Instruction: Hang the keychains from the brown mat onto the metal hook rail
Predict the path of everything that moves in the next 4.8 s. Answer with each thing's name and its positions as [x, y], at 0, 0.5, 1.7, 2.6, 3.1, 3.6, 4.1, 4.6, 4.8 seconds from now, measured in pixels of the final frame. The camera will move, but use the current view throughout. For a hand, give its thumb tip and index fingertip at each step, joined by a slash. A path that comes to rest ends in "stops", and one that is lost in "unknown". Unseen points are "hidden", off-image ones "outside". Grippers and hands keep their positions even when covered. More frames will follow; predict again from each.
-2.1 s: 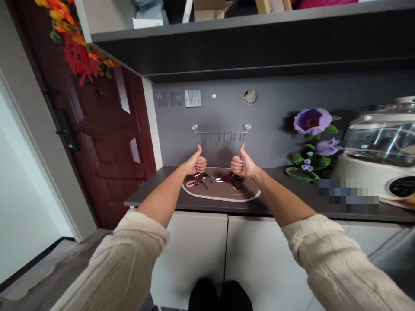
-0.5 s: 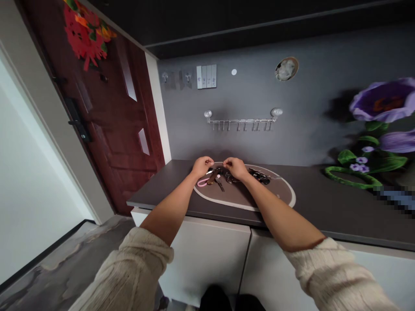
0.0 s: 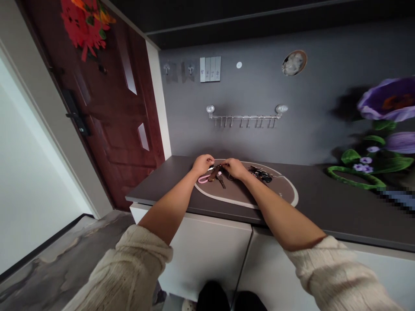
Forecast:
keychain with brown strap: [215, 172] [214, 171] [216, 165] [220, 159] [218, 158] [219, 159] [222, 148] [216, 135] [215, 135]
left hand: [213, 162]/[215, 163] [213, 162]/[215, 162] [217, 153]/[219, 155] [215, 151]/[218, 153] [213, 150]/[214, 150] [216, 148]/[217, 149] [208, 144]/[210, 150] [202, 147]/[205, 153] [202, 147]/[205, 153]
right hand: [224, 166]/[219, 167] [223, 168]/[221, 170] [222, 157]/[222, 155] [225, 156]/[223, 150] [221, 157]/[219, 153] [221, 151]/[221, 152] [222, 139]/[223, 141] [218, 124]/[218, 126] [217, 124]/[217, 126]

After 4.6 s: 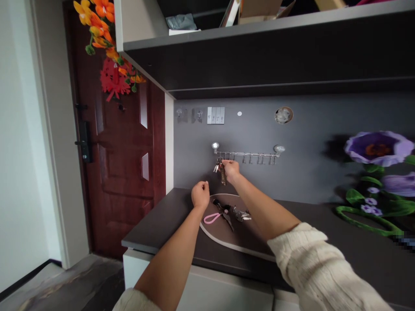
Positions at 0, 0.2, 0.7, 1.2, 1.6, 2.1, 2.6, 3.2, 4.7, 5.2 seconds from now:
black-headed key: [217, 203] [217, 203] [217, 203] [217, 203] [217, 203] [217, 203] [217, 204] [219, 197] hidden [224, 167]
left hand: [207, 181]/[209, 188] [207, 181]/[209, 187] [206, 182]/[209, 187] [208, 186]/[208, 187] [208, 189]/[209, 189] [206, 192]/[208, 192] [208, 193]/[210, 192] [217, 192]/[218, 193] [215, 190]/[217, 191] [214, 190]/[216, 191]

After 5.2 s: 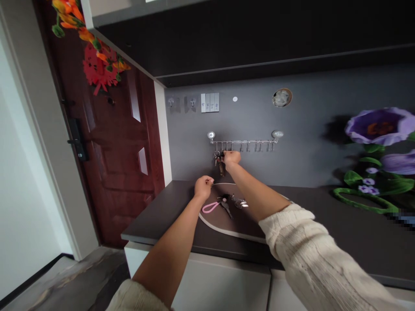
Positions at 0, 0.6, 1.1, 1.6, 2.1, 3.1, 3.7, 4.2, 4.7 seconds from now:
black-headed key: [227, 196] [227, 196] [227, 196] [227, 196] [225, 190] [227, 185] [230, 184] [232, 167] [230, 164]
left hand: [212, 180]/[214, 181] [214, 184]/[216, 185] [222, 194]/[225, 192] [222, 194]/[223, 196] [221, 186]/[222, 190] [221, 182]/[224, 185] [227, 188]/[228, 191] [222, 190]/[225, 193] [220, 191]/[223, 193]
right hand: [221, 151]/[221, 151] [229, 158]/[227, 157] [233, 179]/[231, 180] [231, 189]/[230, 191] [228, 189]/[228, 190] [231, 181]/[229, 182] [233, 178]/[231, 180] [234, 161]/[233, 162] unknown

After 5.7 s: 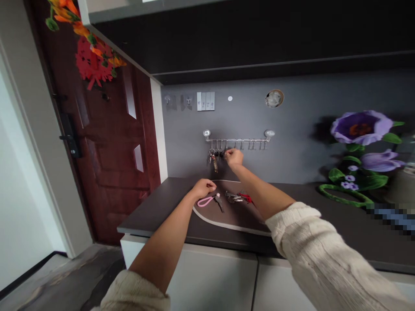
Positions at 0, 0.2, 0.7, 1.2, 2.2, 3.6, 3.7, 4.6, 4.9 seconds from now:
keychain with pink loop: [210, 200] [210, 200] [210, 200] [210, 200] [212, 197] [222, 187] [223, 187] [227, 157] [223, 159]
left hand: [215, 189]/[217, 188] [216, 190]/[217, 189] [220, 196]/[220, 196] [216, 194]/[221, 193] [218, 187]/[218, 183] [221, 176]/[217, 172] [220, 175]/[217, 173] [220, 184]/[221, 186] [220, 184]/[222, 186]
right hand: [227, 153]/[224, 153] [228, 158]/[225, 158] [232, 179]/[230, 178] [235, 181]/[232, 180] [231, 183]/[229, 180] [227, 176]/[227, 178] [228, 174]/[227, 177] [230, 146]/[229, 149] [229, 150]/[227, 151]

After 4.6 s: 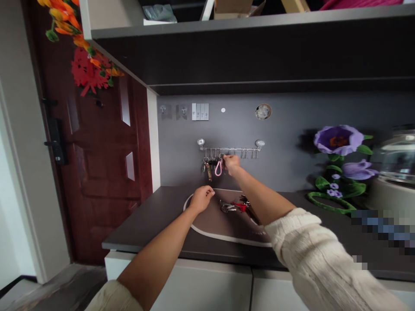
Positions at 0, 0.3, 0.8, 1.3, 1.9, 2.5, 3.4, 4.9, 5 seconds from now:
small silver keys on ring: [224, 206] [224, 206] [224, 206] [224, 206] [224, 206] [219, 204] [222, 193] [232, 165] [231, 164]
left hand: [213, 193]/[214, 195] [214, 193]/[215, 195] [213, 193]/[215, 195] [214, 197]/[218, 197] [217, 200]/[222, 199] [215, 197]/[218, 198] [221, 189]/[219, 189] [220, 195]/[221, 198] [220, 194]/[221, 197]
right hand: [223, 155]/[222, 157] [222, 158]/[221, 160] [223, 160]/[221, 162] [226, 169]/[224, 168] [231, 191]/[228, 189] [230, 195]/[226, 193] [223, 192]/[221, 191] [233, 161]/[233, 161] [233, 160]/[232, 159]

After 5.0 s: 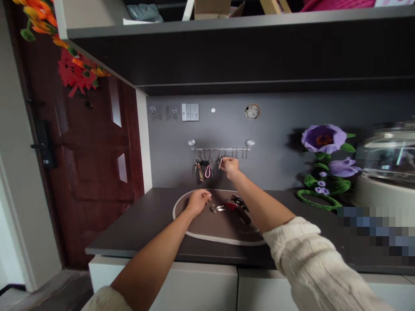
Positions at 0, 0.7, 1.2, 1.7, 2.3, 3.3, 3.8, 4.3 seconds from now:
bunch of silver keys: [218, 208] [218, 208] [218, 208] [218, 208] [216, 206] [212, 200] [213, 201] [216, 198]
left hand: [211, 194]/[211, 197] [211, 194]/[211, 197] [214, 199]/[213, 198] [215, 206]/[214, 208] [212, 203]/[212, 206] [209, 192]/[209, 192] [211, 194]/[210, 193] [213, 194]/[213, 194]
right hand: [224, 159]/[223, 159] [222, 163]/[221, 162] [225, 170]/[225, 168] [225, 189]/[222, 187] [220, 197]/[218, 196] [214, 196]/[214, 196] [214, 195]/[213, 196] [218, 192]/[218, 193]

